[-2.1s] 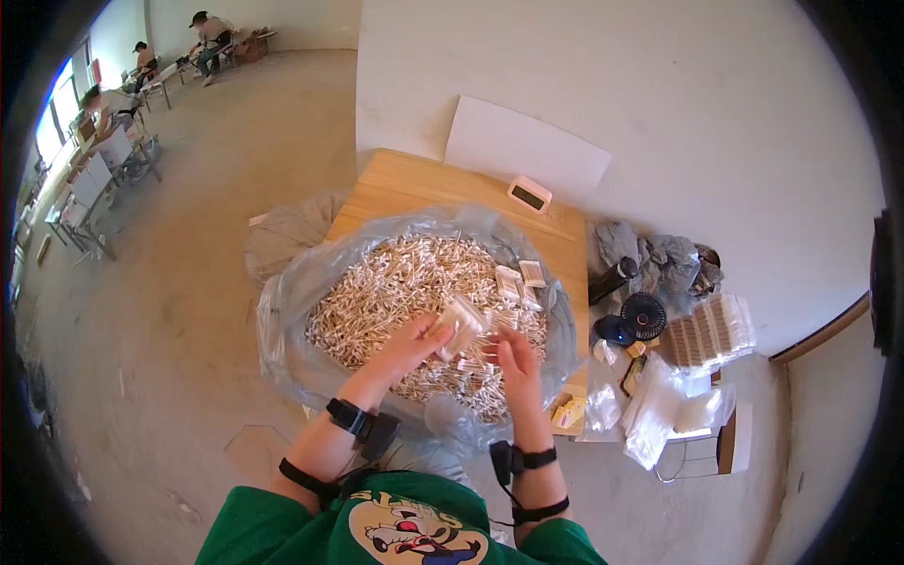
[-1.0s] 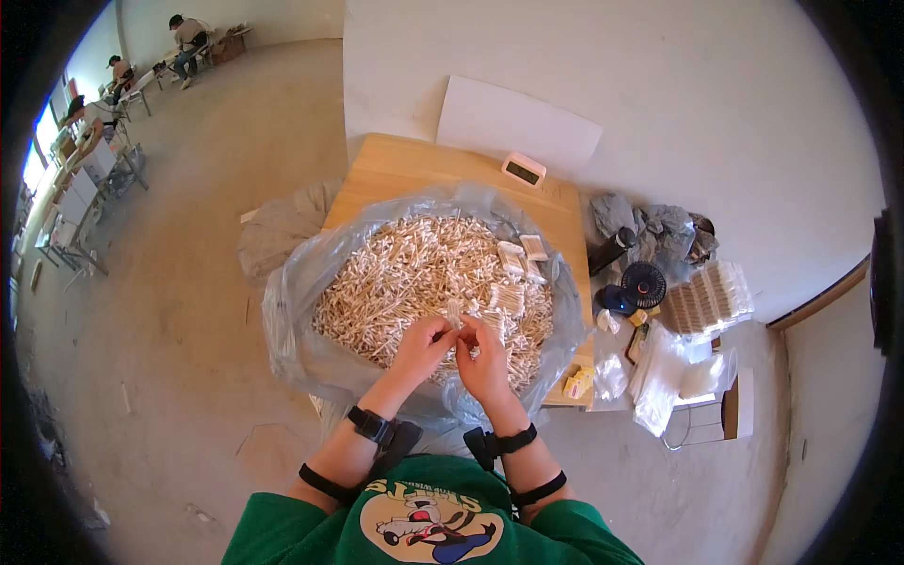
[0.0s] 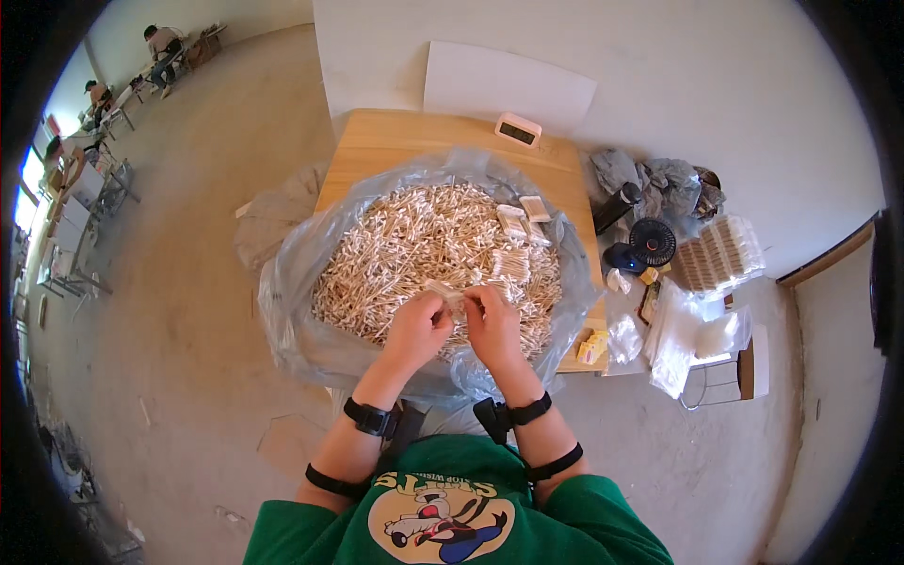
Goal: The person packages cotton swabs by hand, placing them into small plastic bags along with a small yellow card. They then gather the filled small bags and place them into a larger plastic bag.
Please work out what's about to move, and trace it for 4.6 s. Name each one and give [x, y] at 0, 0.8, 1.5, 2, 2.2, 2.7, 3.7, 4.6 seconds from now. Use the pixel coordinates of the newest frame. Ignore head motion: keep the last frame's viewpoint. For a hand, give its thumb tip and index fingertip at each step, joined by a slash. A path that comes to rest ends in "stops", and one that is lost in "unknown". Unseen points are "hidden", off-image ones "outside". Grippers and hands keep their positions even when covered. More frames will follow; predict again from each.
small clear plastic swab bag: [452, 299] [448, 274] [448, 282] [453, 292] [415, 277] [354, 254] [364, 287] [497, 333]
small yellow card: hidden hidden hidden hidden [427, 279] [413, 280] [529, 324] [597, 351]
left hand: [445, 313]/[438, 313] [448, 284]/[437, 275] [424, 260]/[421, 270] [434, 263]/[420, 284] [402, 250]/[391, 268] [343, 229]/[331, 245] [344, 263]/[336, 285] [490, 306]/[481, 311]
right hand: [469, 302]/[471, 291] [462, 278]/[466, 262] [478, 273]/[466, 271] [477, 274]/[469, 281] [493, 261]/[494, 273] [426, 286]/[424, 274] [523, 311]/[528, 308] [579, 361]/[585, 351]

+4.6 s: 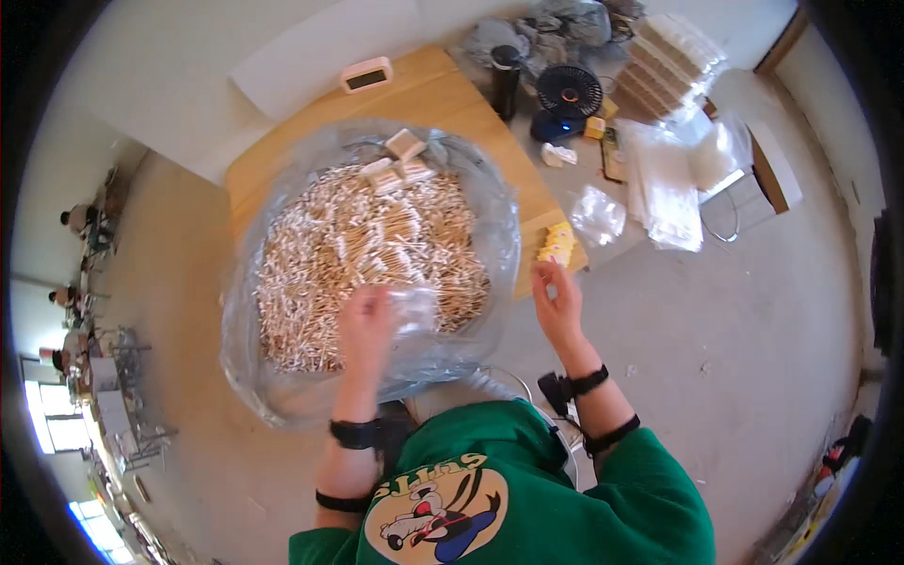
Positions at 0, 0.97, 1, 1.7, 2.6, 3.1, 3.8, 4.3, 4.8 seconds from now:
small clear plastic swab bag: [384, 181] [384, 181] [384, 181] [388, 183] [391, 177] [357, 209] [362, 321] [368, 316] [383, 310]
left hand: [385, 289]/[384, 296] [348, 265]/[329, 240] [339, 265]/[320, 242] [355, 261]/[334, 241] [376, 266]/[350, 243] [372, 260]/[353, 241] [367, 301]/[377, 321] [378, 315]/[385, 323] [392, 314]/[398, 323]
right hand: [534, 280]/[536, 266] [567, 203]/[569, 188] [550, 201]/[548, 187] [405, 196]/[400, 184] [407, 180]/[408, 177] [384, 188]/[384, 183] [381, 319]/[369, 312] [378, 328]/[367, 310] [399, 317]/[393, 297]

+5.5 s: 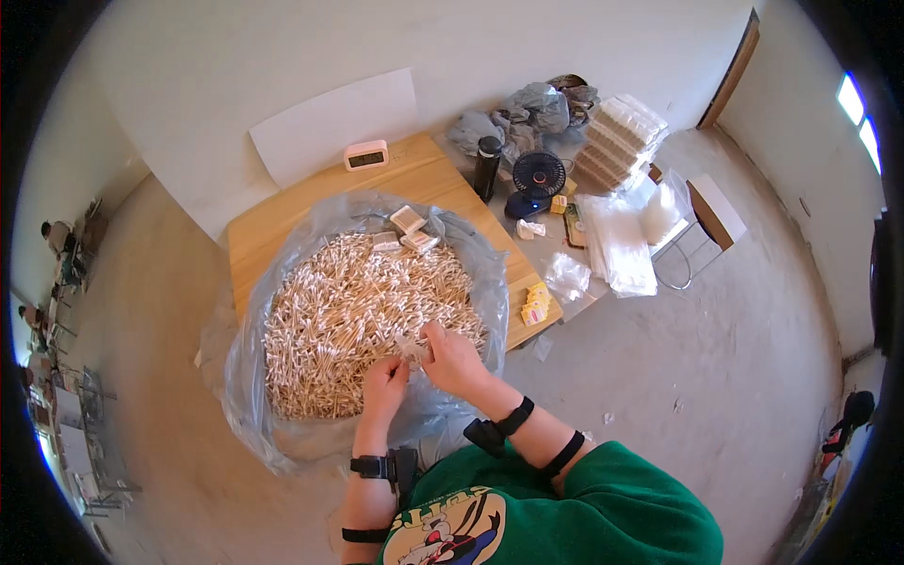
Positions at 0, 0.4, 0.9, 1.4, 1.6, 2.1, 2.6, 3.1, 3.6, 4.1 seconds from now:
small clear plastic swab bag: [411, 350] [390, 340] [368, 337] [363, 344] [352, 334] [371, 349] [352, 336] [323, 357] [329, 364] [329, 367]
small yellow card: hidden hidden hidden hidden hidden hidden hidden [385, 310] [385, 307] [395, 286]
left hand: [409, 365]/[405, 372] [400, 363]/[395, 361] [355, 345]/[349, 345] [349, 342]/[346, 339] [330, 332]/[330, 338] [344, 338]/[350, 353] [318, 333]/[322, 338] [293, 353]/[300, 365] [297, 362]/[305, 373] [299, 367]/[306, 375]
right hand: [426, 355]/[425, 333] [412, 344]/[408, 330] [399, 323]/[397, 311] [363, 335]/[364, 324] [363, 324]/[364, 314] [383, 326]/[384, 325] [395, 292]/[404, 303] [395, 332]/[388, 323] [393, 317]/[388, 297] [397, 289]/[403, 279]

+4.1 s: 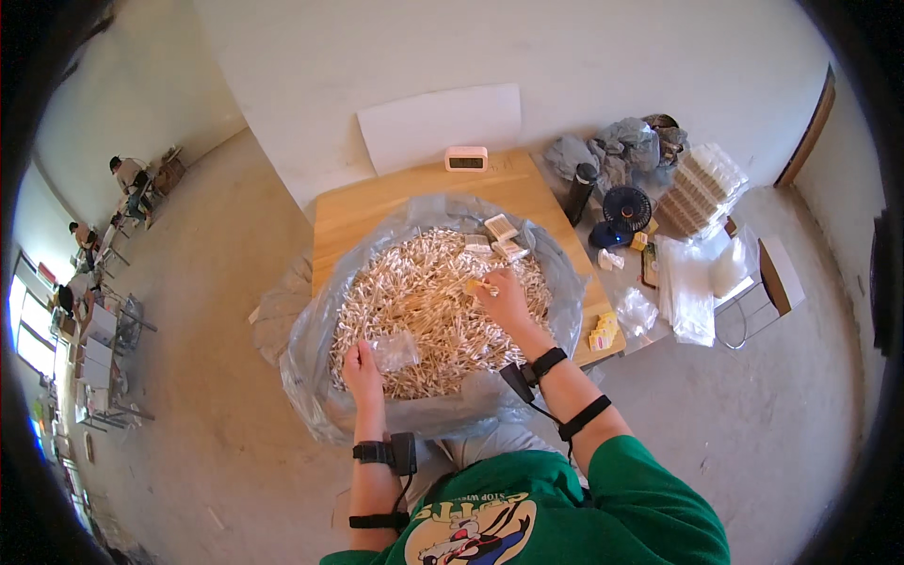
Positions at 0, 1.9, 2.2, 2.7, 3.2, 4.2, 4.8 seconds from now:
small clear plastic swab bag: [394, 350] [523, 352] [638, 310] [628, 307] hidden hidden hidden
small clear plastic swab bag: [500, 227] [500, 227] [500, 227] [500, 227] [500, 227] [472, 307] [442, 330]
left hand: [365, 344]/[369, 353] [509, 332]/[507, 340] [449, 312]/[437, 288] [445, 329]/[423, 302] [454, 319]/[427, 296] [447, 312]/[435, 306] [427, 333]/[437, 336]
right hand: [477, 290]/[485, 282] [539, 356]/[547, 335] [637, 315]/[650, 307] [617, 323]/[627, 306] [589, 252]/[589, 239] [486, 310]/[477, 300] [466, 331]/[454, 315]

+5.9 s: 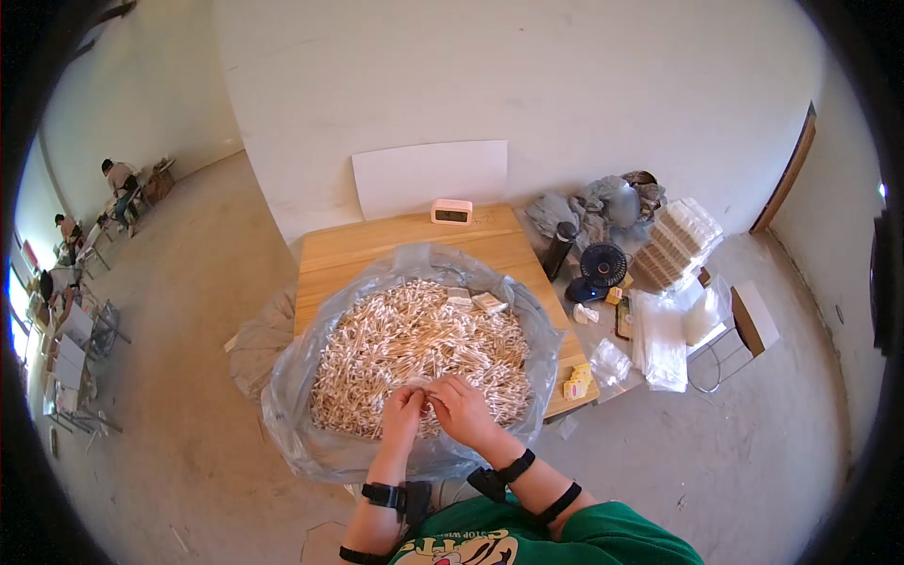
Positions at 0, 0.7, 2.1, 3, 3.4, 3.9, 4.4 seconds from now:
left hand: [419, 392]/[426, 393] [426, 396]/[422, 401] [421, 385]/[411, 381] [402, 372]/[396, 378] [403, 376]/[401, 389] [410, 375]/[406, 382] [390, 369]/[388, 379]
right hand: [436, 397]/[432, 390] [435, 396]/[432, 380] [447, 368]/[446, 355] [437, 358]/[433, 361] [438, 365]/[440, 372] [435, 364]/[440, 373] [434, 351]/[439, 358]

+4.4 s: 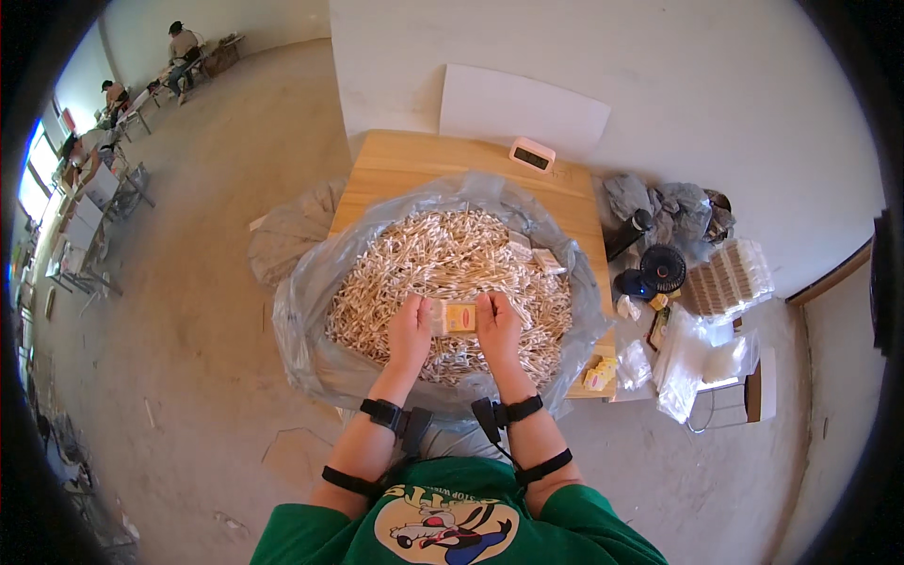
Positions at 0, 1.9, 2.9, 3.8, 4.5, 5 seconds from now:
small clear plastic swab bag: [451, 318] [401, 310] [562, 354] hidden hidden hidden
small clear plastic swab bag: [548, 261] [548, 261] [548, 261] [546, 259] [552, 281] [489, 314]
small yellow card: [460, 318] [593, 366] hidden hidden hidden hidden
left hand: [429, 298]/[422, 308] [375, 296]/[371, 305] [513, 333]/[511, 324] [468, 310]/[462, 276] [469, 312]/[461, 283] [461, 322]/[460, 326]
right hand: [482, 294]/[482, 303] [596, 362]/[603, 357] [576, 368]/[589, 361] [549, 266]/[555, 256] [550, 284]/[559, 284] [487, 318]/[502, 313]

